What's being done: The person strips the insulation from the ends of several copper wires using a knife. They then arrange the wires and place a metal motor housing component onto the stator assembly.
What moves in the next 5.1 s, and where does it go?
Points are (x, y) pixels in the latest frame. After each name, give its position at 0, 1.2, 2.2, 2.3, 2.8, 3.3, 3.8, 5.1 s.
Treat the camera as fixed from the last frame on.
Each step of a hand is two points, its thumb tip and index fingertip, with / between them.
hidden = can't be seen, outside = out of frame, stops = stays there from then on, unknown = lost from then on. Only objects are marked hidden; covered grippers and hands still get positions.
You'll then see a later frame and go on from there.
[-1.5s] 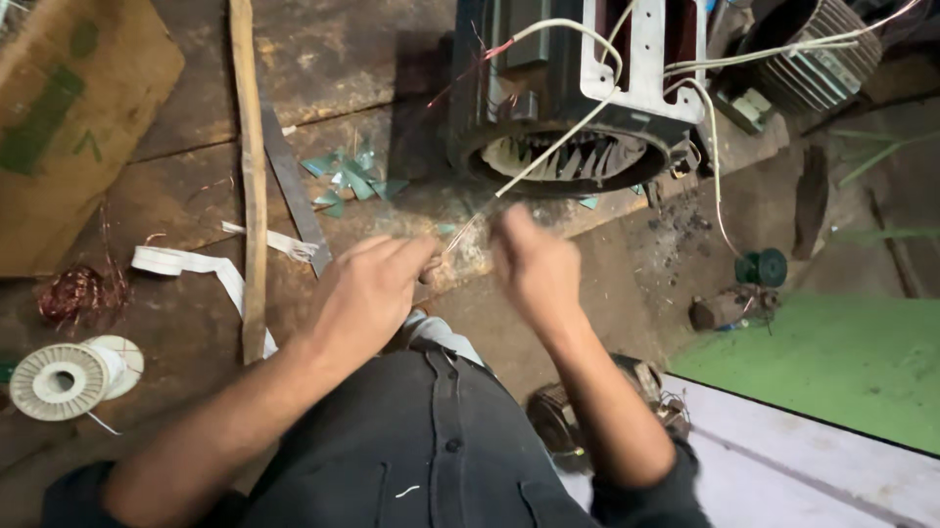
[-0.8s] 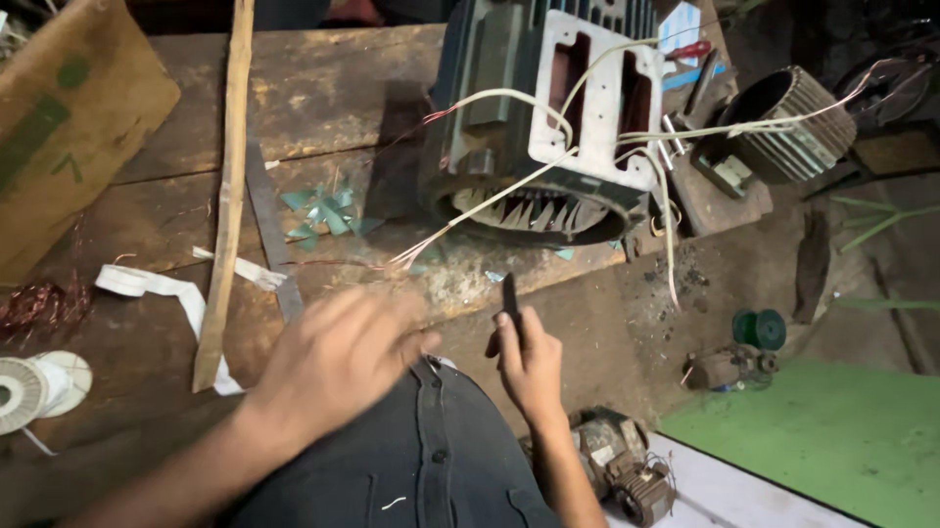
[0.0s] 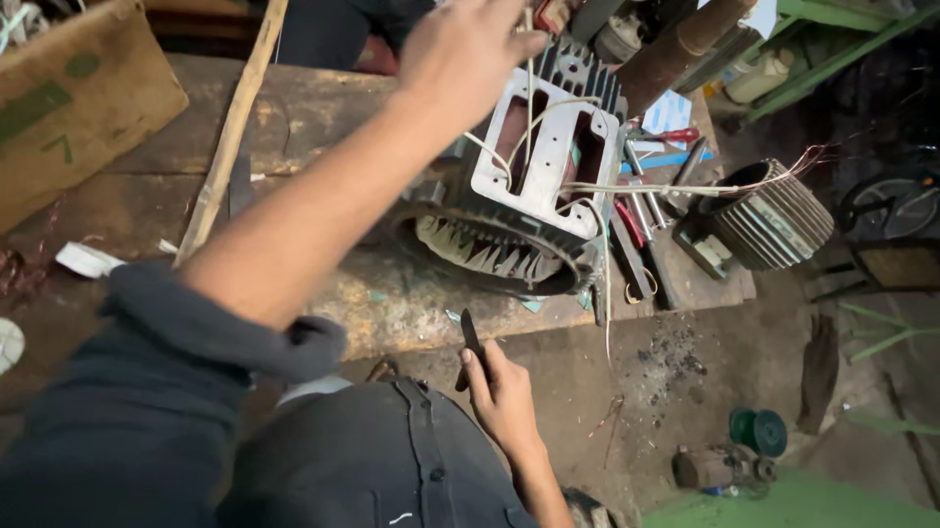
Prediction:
flat steel knife: (470, 337) (464, 309) (416, 362) (417, 359) (449, 287) (450, 281) hidden (429, 256)
cream-sleeved copper wire lead: (529, 95) (516, 125) stops
cream-sleeved copper wire lead: (482, 145) (446, 233) (451, 241) (454, 248) (393, 207) (393, 207) (393, 226) (427, 216)
left hand: (553, 32)/outside (347, 236)/(344, 242) (383, 198)/(412, 224) (351, 245)/(396, 265) (331, 248)/(353, 253) (349, 310)/(358, 309) (326, 304)/(350, 282) (307, 312)/(337, 286)
right hand: (466, 353)/(468, 365) (434, 322)/(429, 331) (390, 365)/(399, 362) (392, 363)/(400, 363) (439, 305)/(440, 308) (437, 306)/(443, 306) (428, 273)/(437, 268) (403, 298)/(418, 301)

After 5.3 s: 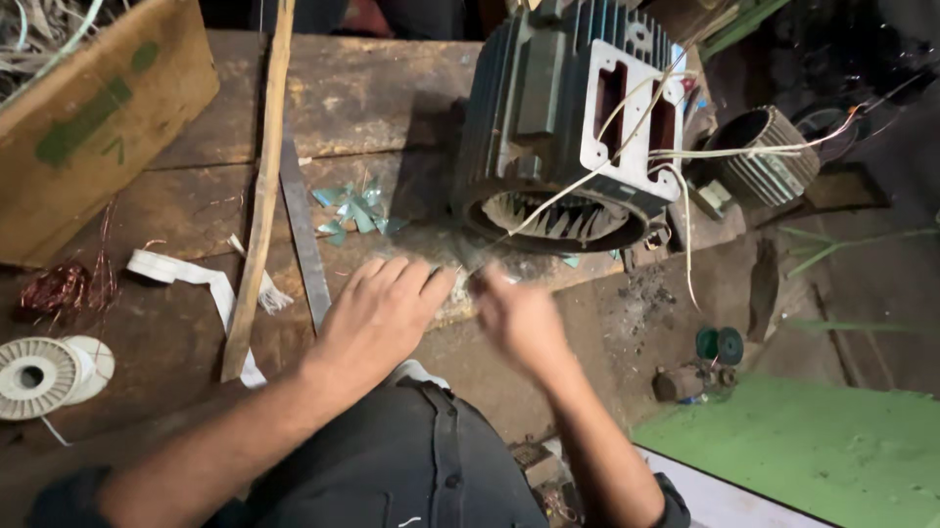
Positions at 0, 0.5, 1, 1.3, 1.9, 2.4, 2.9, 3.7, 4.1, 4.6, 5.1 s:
flat steel knife: (473, 264) (553, 230) (504, 224) (507, 238) (506, 248) (485, 297) (503, 257) (509, 259) (485, 297) (493, 292) (474, 299)
cream-sleeved copper wire lead: (546, 204) (548, 189) (541, 198) (543, 205) (546, 216) (557, 219) (565, 238) (591, 246) (576, 241) (615, 268) (588, 251)
left hand: (426, 301)/(443, 279) (430, 273)/(445, 254) (424, 285)/(437, 280) (438, 303)/(451, 289) (444, 306)/(456, 299) (464, 319)/(473, 310) (461, 319)/(470, 311) (468, 327)/(477, 311) (469, 320)/(466, 309) (469, 322)/(477, 317) (463, 316)/(460, 311)
right hand: (488, 280)/(491, 273) (529, 271)/(529, 260) (486, 268)/(497, 267) (492, 278)/(493, 278) (497, 275)/(510, 277) (498, 310)/(502, 301) (513, 283)/(521, 281) (508, 291)/(520, 290) (492, 322)/(495, 299) (508, 310)/(524, 308) (482, 315)/(490, 306)

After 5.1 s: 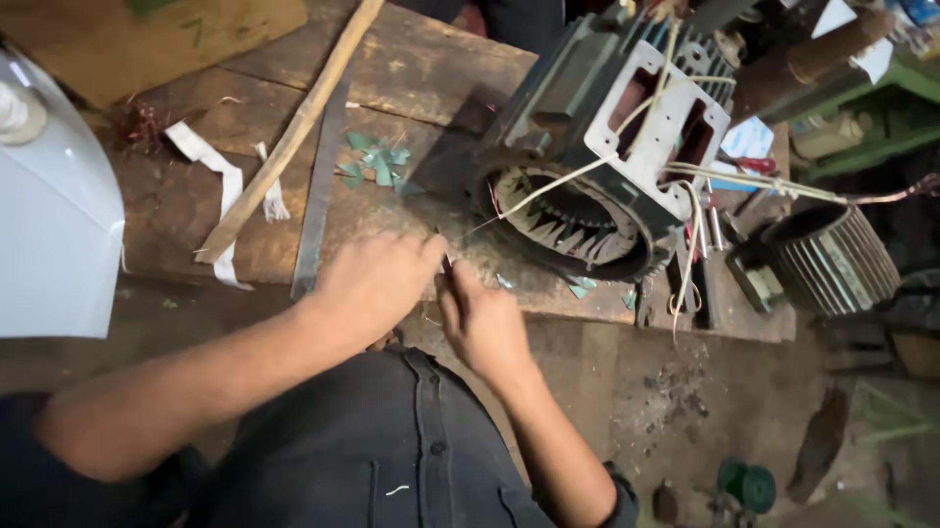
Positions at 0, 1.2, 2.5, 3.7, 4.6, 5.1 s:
flat steel knife: (445, 258) (535, 247) (528, 233) (535, 264) (531, 288) (553, 235)
cream-sleeved copper wire lead: (539, 192) (568, 174) (568, 174) (556, 171) (533, 158) (529, 167)
left hand: (423, 264)/(423, 259) (425, 252)/(441, 232) (462, 167)/(491, 132) (446, 223)/(431, 229) (468, 222)/(481, 209) (431, 245)/(448, 233)
right hand: (448, 277)/(459, 271) (513, 258)/(523, 261) (493, 237)/(497, 228) (499, 257)/(504, 258) (492, 283)/(503, 275) (530, 235)/(552, 231)

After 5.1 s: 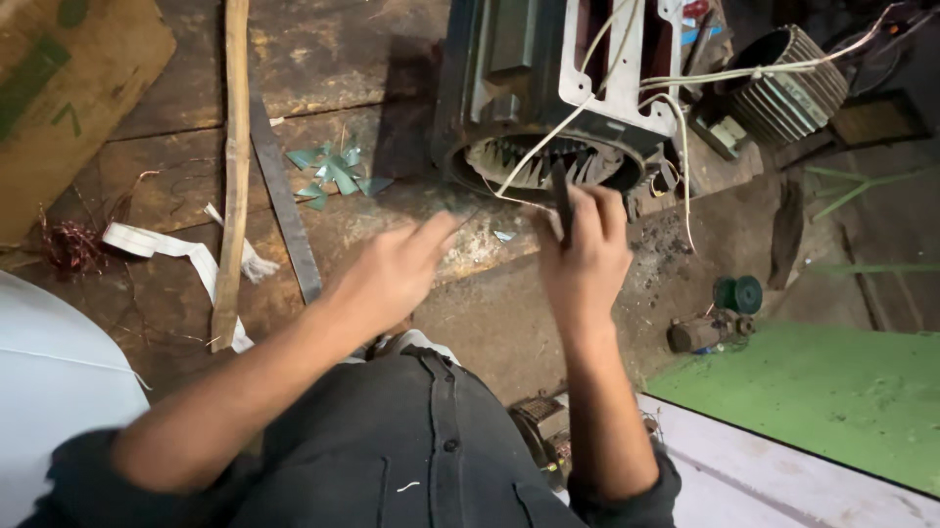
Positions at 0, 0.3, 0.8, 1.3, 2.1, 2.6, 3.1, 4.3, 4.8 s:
flat steel knife: (561, 198) (496, 182) (471, 216) (505, 201) (518, 185) (468, 213) (447, 249) (470, 252) (463, 248)
cream-sleeved copper wire lead: (532, 154) (522, 148) (515, 145) (516, 134) (520, 126) (515, 148) (523, 150) (541, 164) (529, 155)
left hand: (442, 248)/(452, 229) (382, 280)/(406, 252) (393, 277)/(411, 249) (373, 234)/(403, 207) (404, 242)/(423, 223) (395, 264)/(423, 239) (442, 258)/(435, 251) (444, 294)/(452, 280) (454, 282)/(460, 263)
right hand: (538, 205)/(559, 195) (480, 232)/(488, 235) (465, 241)/(476, 230) (492, 215)/(501, 219) (497, 221)/(504, 219) (462, 241)/(470, 231) (464, 264)/(471, 253) (491, 246)/(500, 239) (447, 297)/(450, 293)

